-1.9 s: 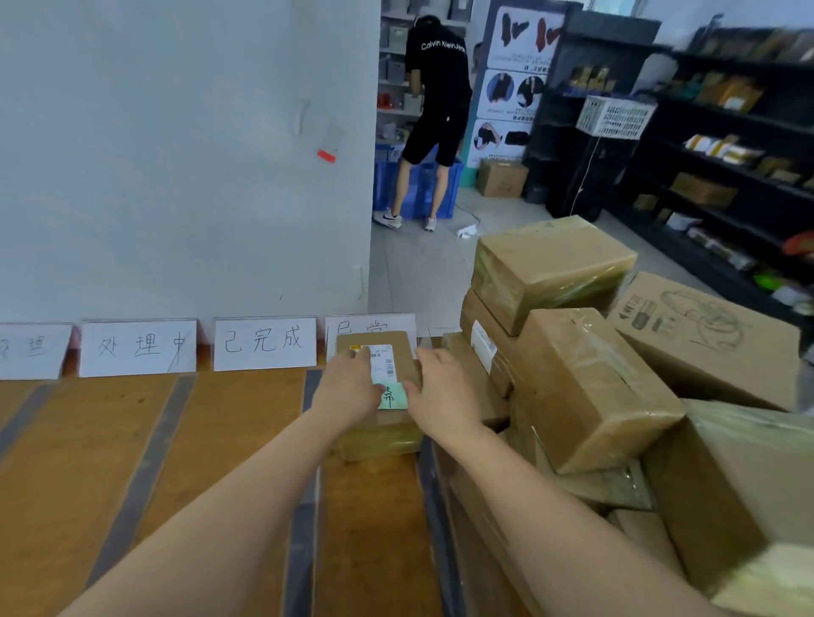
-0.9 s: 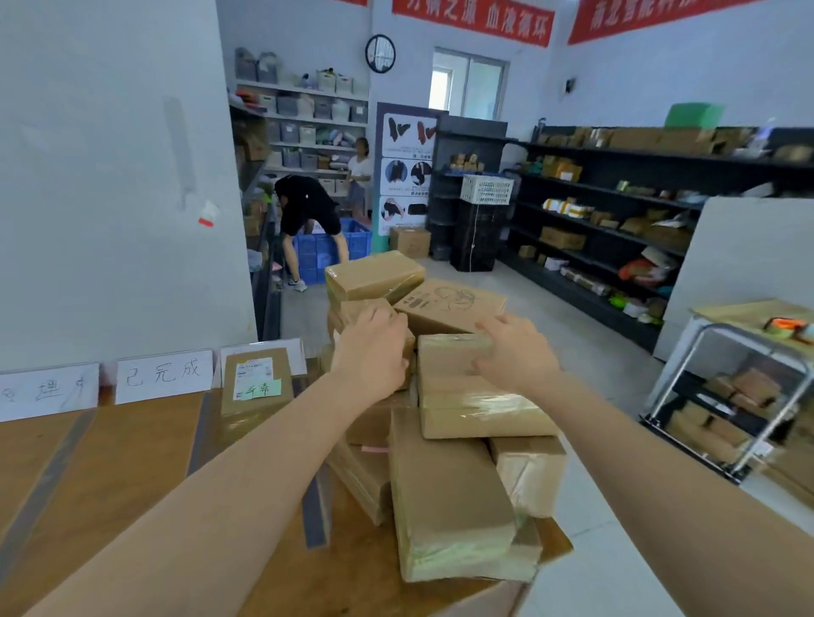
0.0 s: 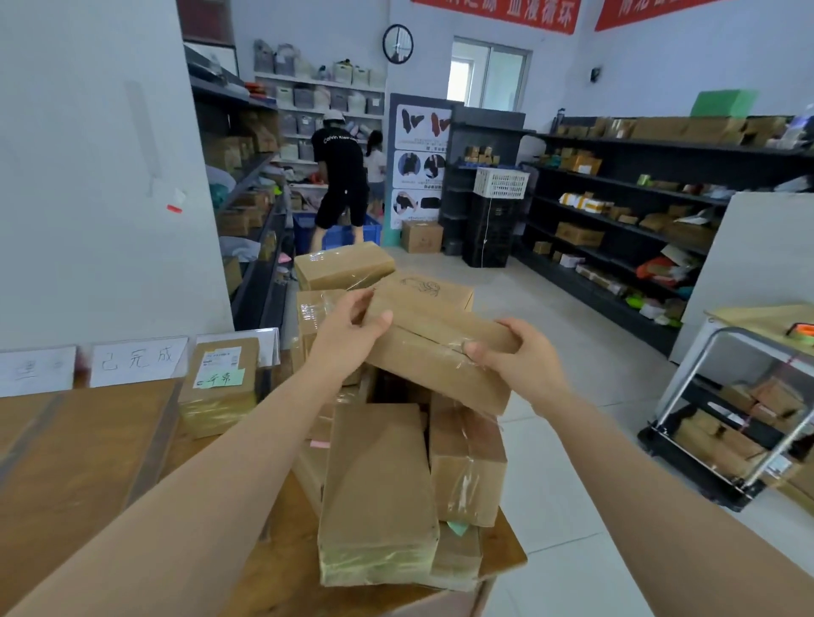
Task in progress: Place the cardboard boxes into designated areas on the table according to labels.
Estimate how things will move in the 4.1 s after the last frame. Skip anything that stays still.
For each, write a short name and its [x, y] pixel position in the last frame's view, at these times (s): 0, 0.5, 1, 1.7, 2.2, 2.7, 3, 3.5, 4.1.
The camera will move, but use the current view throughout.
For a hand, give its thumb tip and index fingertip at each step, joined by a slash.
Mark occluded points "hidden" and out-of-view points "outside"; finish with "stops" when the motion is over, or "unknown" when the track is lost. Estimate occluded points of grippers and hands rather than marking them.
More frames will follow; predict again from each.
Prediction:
cardboard box with pink note: [439, 346] [433, 307] [382, 300] [116, 369] outside outside outside outside outside
left hand: [389, 312]/[376, 286] [417, 328]/[349, 296] [363, 324]/[347, 321] [50, 426]/[23, 403] outside outside outside outside outside
right hand: [463, 343]/[489, 321] [485, 316]/[480, 336] [436, 297]/[428, 291] [168, 396]/[194, 353] outside outside outside outside outside

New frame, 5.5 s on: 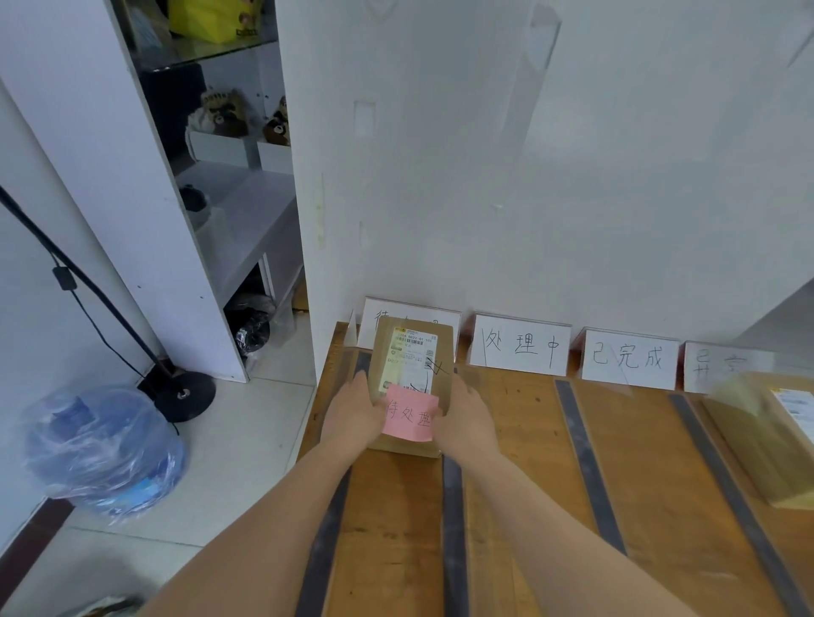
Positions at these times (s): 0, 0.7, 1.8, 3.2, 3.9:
left hand: [383, 395]/[376, 383] [495, 435]/[488, 383] unknown
right hand: [436, 406]/[450, 371] [605, 466]/[600, 399] unknown

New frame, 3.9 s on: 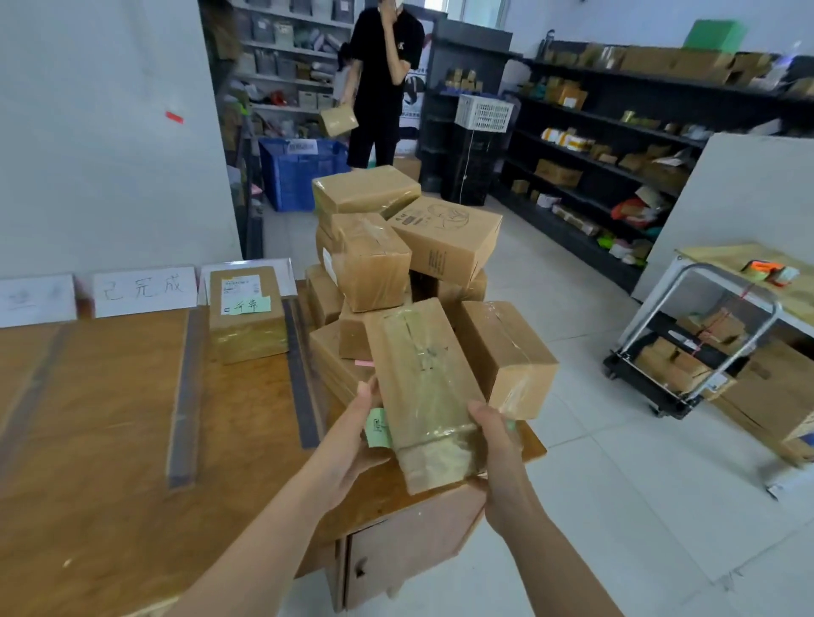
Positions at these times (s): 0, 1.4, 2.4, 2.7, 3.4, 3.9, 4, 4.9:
long cardboard box with green note: [426, 392] [177, 463] hidden hidden outside outside outside outside
left hand: [372, 383]/[388, 378] [174, 485]/[102, 436] unknown
right hand: [463, 399]/[460, 406] [233, 505]/[272, 397] outside outside outside outside outside outside

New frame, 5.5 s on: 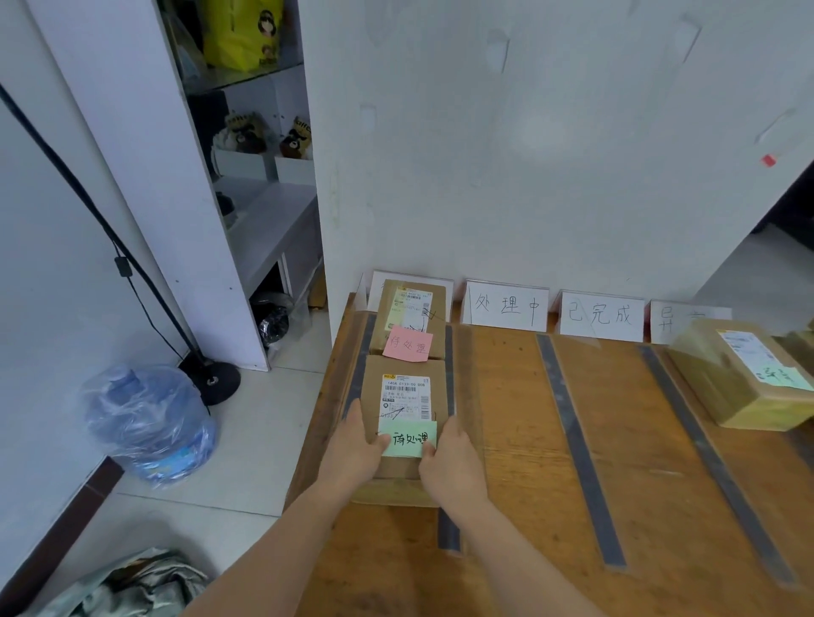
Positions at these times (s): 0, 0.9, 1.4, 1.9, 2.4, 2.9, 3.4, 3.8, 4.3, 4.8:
long cardboard box with green note: [403, 426] [393, 410] stops
left hand: [388, 436]/[372, 403] [563, 481]/[567, 393] outside outside outside outside outside outside outside outside
right hand: [425, 440]/[443, 424] [679, 547]/[727, 461] outside outside outside outside outside outside outside outside

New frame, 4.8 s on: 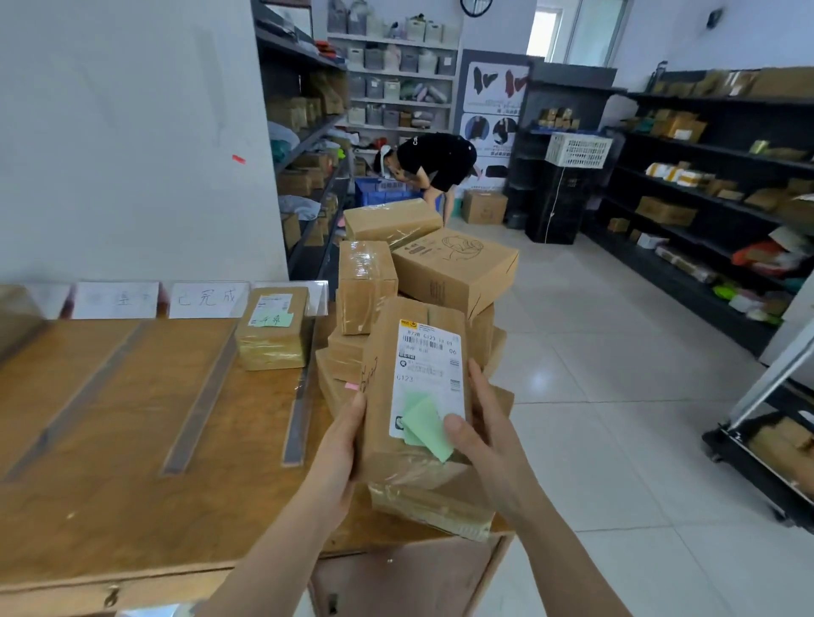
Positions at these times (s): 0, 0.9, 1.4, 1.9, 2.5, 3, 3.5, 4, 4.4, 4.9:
narrow cardboard box with green note and marker writing: [415, 394] [250, 387] [258, 384] [269, 389] [257, 380] stops
flat cardboard box with green note: [432, 509] [432, 509] [432, 509] [432, 509] [432, 509] [432, 509] [432, 509] [440, 467] [443, 472] [445, 498]
left hand: [363, 393]/[388, 391] [207, 368]/[234, 375] [223, 364]/[235, 366] [239, 376]/[242, 372] [246, 361]/[245, 329] [324, 370]/[330, 330] [443, 467]/[437, 430] [436, 495]/[441, 428] [440, 430]/[427, 441] [475, 489]/[428, 437]
right hand: [428, 429]/[467, 355] [261, 377]/[273, 355] [259, 371]/[274, 353] [272, 377]/[286, 360] [265, 359]/[281, 331] [370, 385]/[382, 354] [491, 474]/[499, 427] [467, 501]/[490, 445] [486, 442]/[487, 419] [474, 453]/[480, 433]

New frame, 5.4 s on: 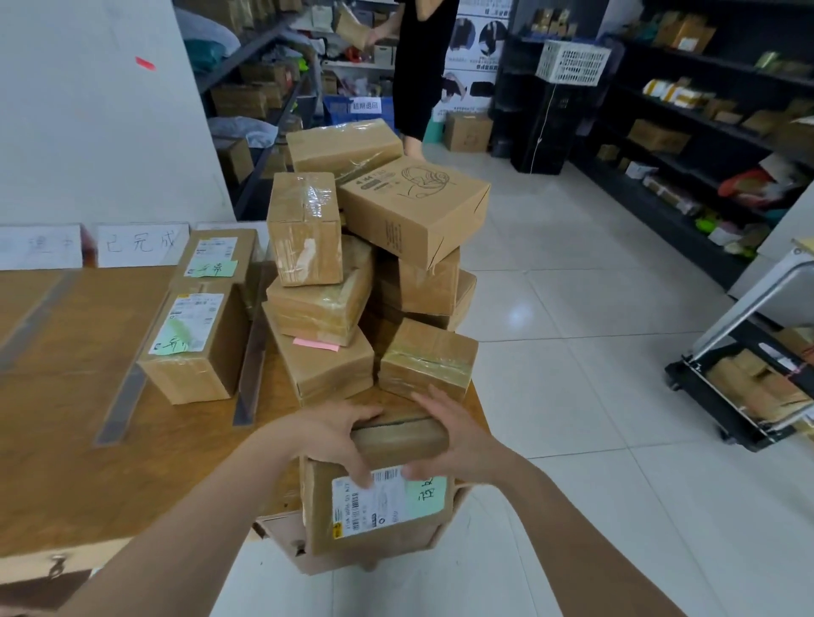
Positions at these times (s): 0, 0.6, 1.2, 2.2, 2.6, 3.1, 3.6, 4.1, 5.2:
flat cardboard box with green note: [379, 483] [365, 443] [295, 421] outside outside outside outside outside outside
left hand: [371, 486]/[385, 409] [350, 415]/[299, 339] [264, 470]/[218, 427] outside outside outside outside outside outside
right hand: [401, 474]/[410, 392] [382, 446]/[401, 402] [333, 428]/[341, 404] outside outside outside outside outside outside

